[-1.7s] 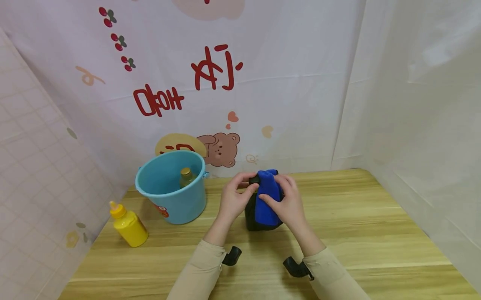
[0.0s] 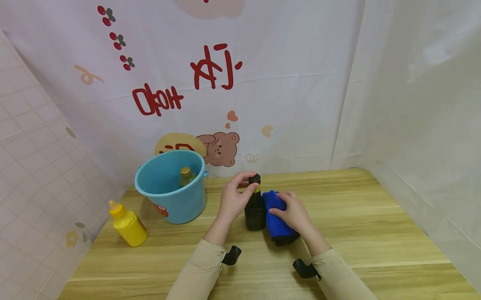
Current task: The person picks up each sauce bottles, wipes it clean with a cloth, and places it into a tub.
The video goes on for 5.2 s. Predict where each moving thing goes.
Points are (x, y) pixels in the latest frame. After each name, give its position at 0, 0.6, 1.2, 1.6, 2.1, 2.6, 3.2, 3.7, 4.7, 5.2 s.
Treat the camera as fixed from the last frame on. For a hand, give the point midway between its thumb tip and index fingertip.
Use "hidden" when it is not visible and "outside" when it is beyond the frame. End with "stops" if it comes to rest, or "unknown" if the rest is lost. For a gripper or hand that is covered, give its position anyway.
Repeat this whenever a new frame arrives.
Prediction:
blue cloth: (280, 218) (278, 226) (283, 218) (290, 212) (291, 211) (291, 211) (292, 210) (289, 208) (274, 199) (277, 209)
right hand: (274, 203) (272, 211) (278, 202) (287, 195) (290, 195) (290, 196) (291, 195) (288, 192) (269, 185) (273, 194)

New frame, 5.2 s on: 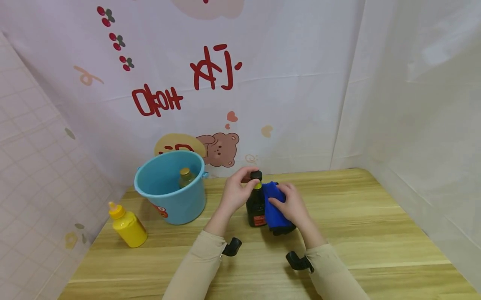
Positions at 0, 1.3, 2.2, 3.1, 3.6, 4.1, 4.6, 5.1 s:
blue cloth: (277, 209) (283, 196) (277, 207) (280, 222) (282, 225) (299, 213) stops
right hand: (273, 194) (280, 182) (271, 193) (276, 207) (278, 208) (298, 197) (301, 195) (302, 196)

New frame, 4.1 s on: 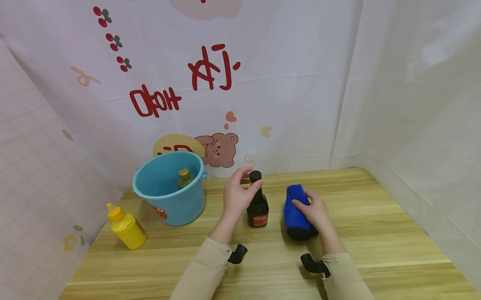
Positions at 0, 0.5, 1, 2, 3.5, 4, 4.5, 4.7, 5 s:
blue cloth: (299, 213) (301, 212) (301, 212) (296, 210) (278, 209) (281, 225) (284, 214) (281, 199) (277, 198)
right hand: (297, 197) (301, 195) (301, 196) (295, 194) (273, 194) (277, 207) (280, 196) (278, 184) (273, 182)

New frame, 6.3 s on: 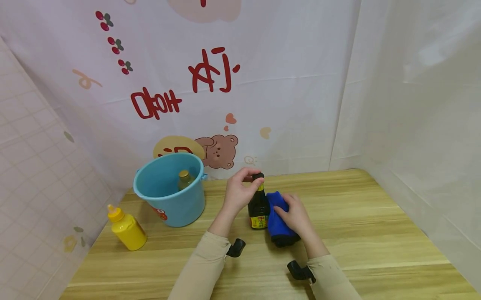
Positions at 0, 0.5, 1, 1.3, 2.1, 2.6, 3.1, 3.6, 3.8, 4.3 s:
blue cloth: (281, 219) (282, 228) (289, 218) (293, 213) (295, 212) (295, 212) (294, 213) (291, 211) (289, 208) (278, 197)
right hand: (278, 203) (279, 210) (287, 200) (292, 196) (294, 195) (294, 196) (292, 196) (290, 194) (288, 191) (275, 180)

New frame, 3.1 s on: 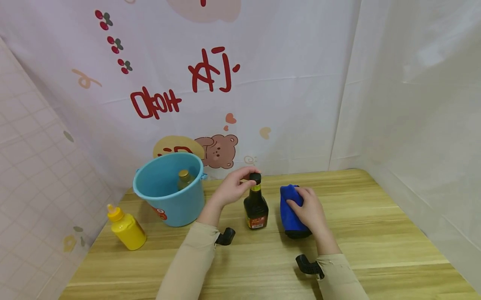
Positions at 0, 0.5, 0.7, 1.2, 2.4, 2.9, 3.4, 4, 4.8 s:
blue cloth: (294, 212) (291, 211) (289, 208) (278, 197) (279, 215) (281, 224) (284, 195) (274, 204) (278, 215)
right hand: (292, 196) (289, 194) (288, 191) (275, 180) (273, 197) (274, 207) (280, 179) (270, 187) (274, 198)

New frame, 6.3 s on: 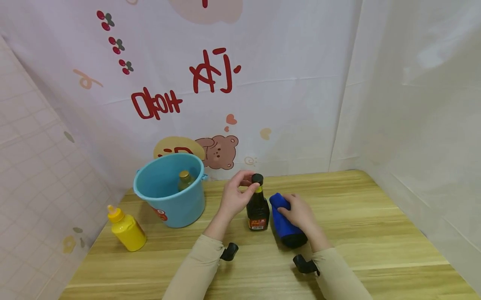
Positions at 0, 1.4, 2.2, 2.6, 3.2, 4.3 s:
dark sauce bottle with black cap: (258, 208) (259, 208) (237, 183) (205, 152) (158, 154) (164, 177)
blue cloth: (286, 222) (304, 213) (307, 212) (307, 213) (305, 213) (303, 213)
left hand: (259, 181) (262, 181) (232, 152) (191, 114) (140, 114) (155, 148)
right hand: (282, 204) (302, 196) (306, 194) (306, 195) (303, 196) (301, 196)

